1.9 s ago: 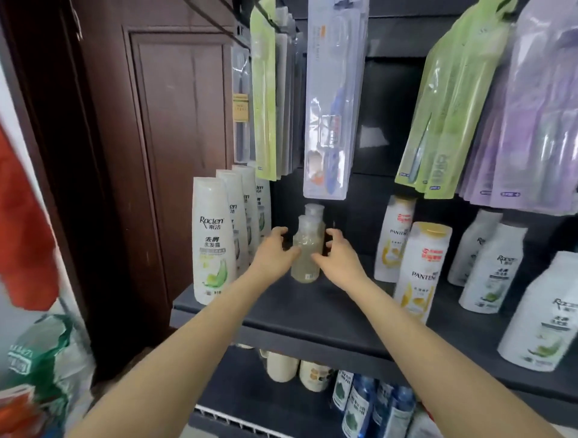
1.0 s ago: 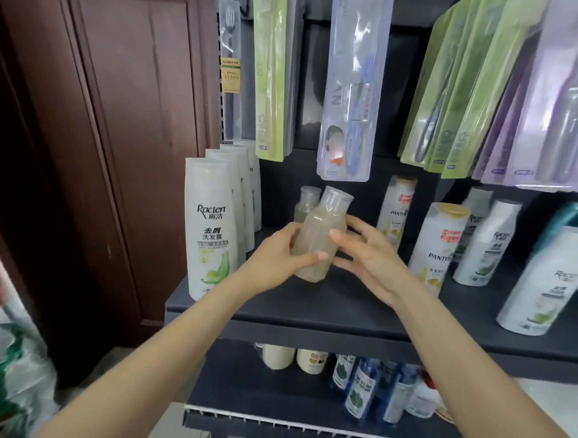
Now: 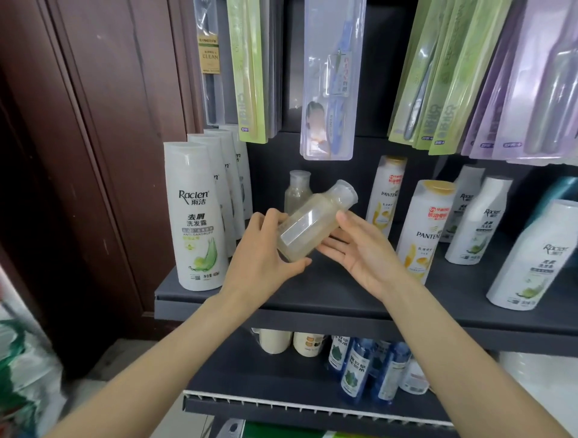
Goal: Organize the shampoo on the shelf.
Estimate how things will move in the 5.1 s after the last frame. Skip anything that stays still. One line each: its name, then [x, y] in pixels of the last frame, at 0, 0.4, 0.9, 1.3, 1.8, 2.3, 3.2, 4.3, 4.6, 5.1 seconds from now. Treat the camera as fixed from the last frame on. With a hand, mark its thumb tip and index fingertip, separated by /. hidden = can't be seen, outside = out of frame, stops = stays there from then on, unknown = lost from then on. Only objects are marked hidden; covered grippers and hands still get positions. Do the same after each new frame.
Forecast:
small translucent bottle: [313, 221] [308, 214] [307, 210] [297, 224] stops
small translucent bottle: [297, 194] [297, 194] [297, 194] [297, 194] [297, 194] [301, 186] [331, 234] [342, 245] [329, 238] [321, 236]
left hand: [312, 258]/[290, 217] [309, 236]/[294, 224] [306, 219]/[300, 196] [291, 214]/[287, 209] [290, 219]/[279, 209] [298, 200]/[290, 186] [294, 204]/[281, 183] [310, 246]/[301, 234] [318, 268]/[298, 231] [303, 266]/[298, 213]
right hand: [336, 214]/[320, 206] [334, 210]/[325, 193] [305, 218]/[323, 183] [296, 233]/[306, 201] [302, 233]/[303, 202] [300, 191]/[309, 181] [328, 210]/[329, 206] [364, 229]/[352, 219] [363, 225]/[344, 217] [333, 250]/[338, 208]

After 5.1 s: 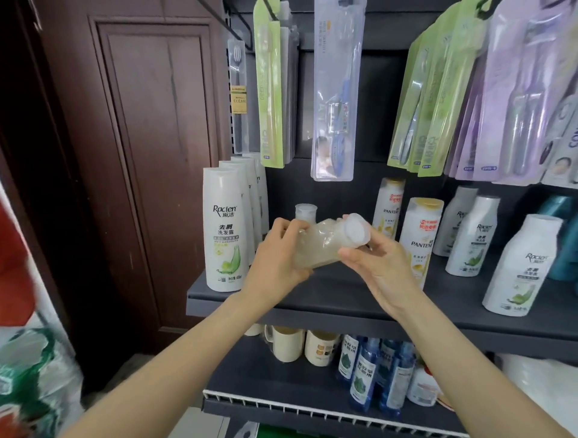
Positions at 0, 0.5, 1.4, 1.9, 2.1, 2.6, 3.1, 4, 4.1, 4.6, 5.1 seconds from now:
small translucent bottle: [305, 217] [305, 217] [306, 234] [306, 233] [306, 233] [305, 234] [306, 235] [307, 237] [308, 237] [296, 230] [296, 230]
small translucent bottle: [327, 242] [339, 237] [339, 239] [331, 230] [330, 230] [324, 227] [315, 210] [308, 205] stops
left hand: [313, 269]/[308, 225] [333, 264]/[324, 242] [308, 221]/[308, 202] [308, 221]/[308, 202] [307, 222]/[308, 203] [309, 222]/[311, 204] [308, 222]/[309, 206] [309, 223]/[309, 204] [308, 222]/[306, 202] [265, 230]/[268, 225] [202, 210]/[203, 195]
right hand: [337, 253]/[341, 219] [358, 230]/[352, 209] [329, 239]/[347, 218] [321, 237]/[340, 216] [331, 219]/[346, 195] [315, 203]/[322, 197] [307, 202]/[312, 194] [321, 212]/[322, 203] [329, 213]/[325, 203] [291, 213]/[282, 204] [222, 213]/[238, 199]

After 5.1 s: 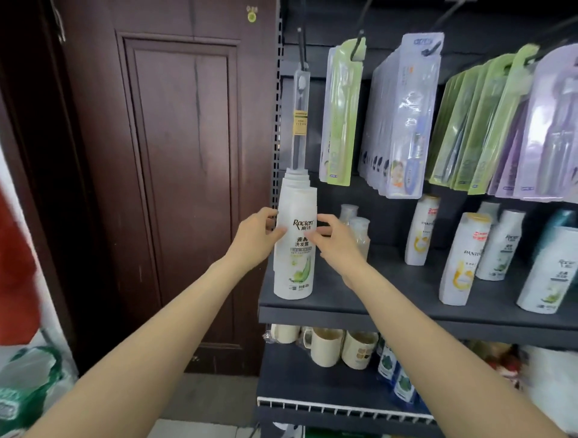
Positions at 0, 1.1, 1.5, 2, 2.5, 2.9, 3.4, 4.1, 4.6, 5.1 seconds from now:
white Raclen shampoo bottle with lime-green picture: [296, 243] [273, 244] [281, 239] [277, 237] [281, 233] [291, 235] [300, 240] [300, 248] stops
white Raclen shampoo bottle with gold picture: [293, 183] [293, 183] [293, 183] [293, 183] [293, 183] [293, 183] [293, 183] [293, 183] [278, 227] [228, 218]
left hand: [285, 224]/[280, 210] [253, 260]/[260, 241] [240, 276]/[248, 238] [226, 276]/[220, 228] [245, 277]/[254, 257] [277, 253]/[280, 223] [286, 254]/[290, 222] [273, 206]/[269, 182] [290, 210]/[281, 197] [239, 203]/[234, 183]
right hand: [305, 227]/[312, 213] [279, 228]/[276, 231] [276, 223]/[281, 220] [265, 254]/[268, 237] [274, 215]/[282, 209] [268, 222]/[291, 210] [291, 225]/[305, 206] [288, 205]/[294, 185] [288, 204]/[295, 185] [237, 188]/[247, 160]

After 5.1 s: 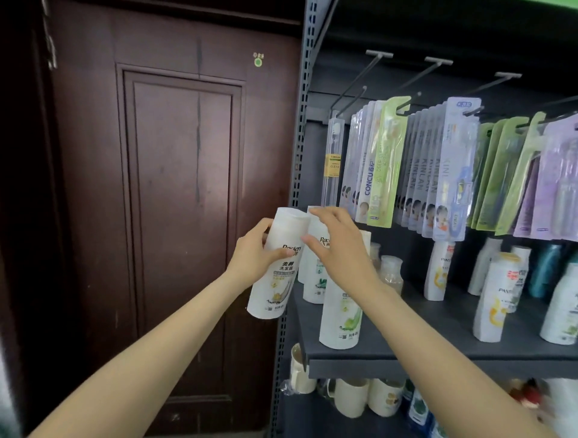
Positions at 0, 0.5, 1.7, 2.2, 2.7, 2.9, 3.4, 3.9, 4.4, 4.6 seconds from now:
white Raclen shampoo bottle with gold picture: [279, 264] [233, 282] [263, 268] [281, 250] [323, 248] [323, 261] [322, 265] [325, 273] stops
white Raclen shampoo bottle with dark-green leaves: [315, 266] [315, 266] [315, 266] [315, 266] [315, 266] [315, 266] [315, 266] [315, 266] [307, 247] [305, 248]
left hand: [294, 247]/[284, 226] [264, 272]/[257, 245] [233, 291]/[230, 259] [267, 284]/[265, 257] [321, 267]/[317, 243] [327, 257]/[324, 232] [322, 234]/[321, 222] [305, 219]/[310, 214] [322, 225]/[328, 212] [321, 228]/[325, 212]
right hand: [301, 233]/[307, 205] [270, 227]/[280, 216] [304, 258]/[306, 230] [313, 218]/[307, 206] [333, 208]/[329, 200] [333, 221]/[329, 214] [336, 221]/[330, 216] [331, 206]/[329, 205] [324, 215]/[324, 220] [323, 215]/[325, 219]

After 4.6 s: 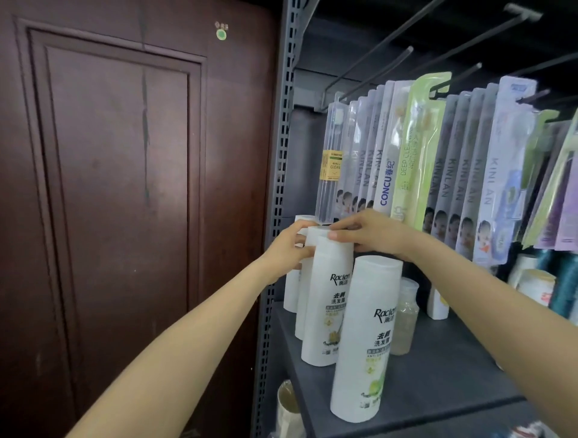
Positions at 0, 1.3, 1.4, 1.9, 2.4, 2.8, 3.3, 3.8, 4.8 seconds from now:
white Raclen shampoo bottle with dark-green leaves: [306, 283] [148, 292] [147, 291] [189, 307] [180, 347] [186, 311] [181, 297] [236, 297] [301, 279]
left hand: [319, 248]/[322, 226] [212, 235]/[214, 216] [207, 261]/[211, 241] [206, 325]/[199, 276] [181, 396]/[195, 298] [172, 335]/[164, 256] [173, 342]/[182, 272] [258, 284]/[265, 246] [313, 260]/[313, 238]
right hand: [327, 234]/[326, 238] [219, 212]/[221, 207] [228, 210]/[230, 207] [248, 219]/[275, 213] [266, 275]/[285, 235] [284, 304]/[300, 220] [278, 273]/[290, 205] [278, 220]/[289, 198] [333, 241]/[328, 234]

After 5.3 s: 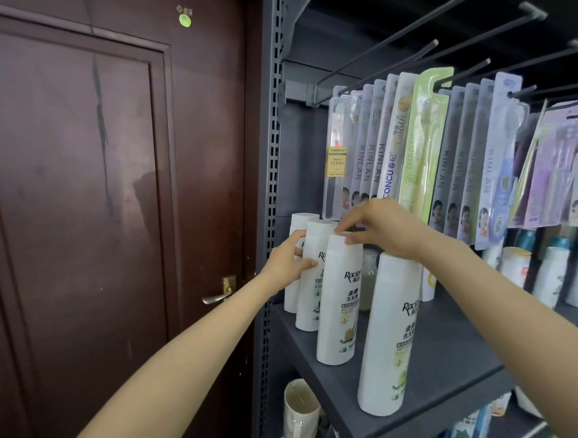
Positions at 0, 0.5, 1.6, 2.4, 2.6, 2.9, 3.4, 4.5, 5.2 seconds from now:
white Raclen shampoo bottle with dark-green leaves: [314, 275] [313, 296] stops
white Raclen shampoo bottle with dark-green leaves: [295, 263] [297, 263] [262, 262] [267, 278] [266, 285] [256, 285] [242, 284] [267, 270] [288, 267]
left hand: [317, 260]/[315, 235] [291, 232]/[298, 209] [274, 230]/[265, 189] [265, 346]/[257, 295] [236, 412]/[231, 336] [178, 391]/[176, 318] [135, 371]/[135, 313] [293, 259]/[268, 221] [301, 255]/[286, 232]
right hand: [344, 239]/[334, 230] [346, 239]/[335, 232] [292, 233]/[285, 215] [302, 273]/[300, 252] [302, 290]/[295, 269] [295, 281]/[288, 274] [278, 317]/[274, 266] [336, 241]/[330, 212] [342, 239]/[332, 234]

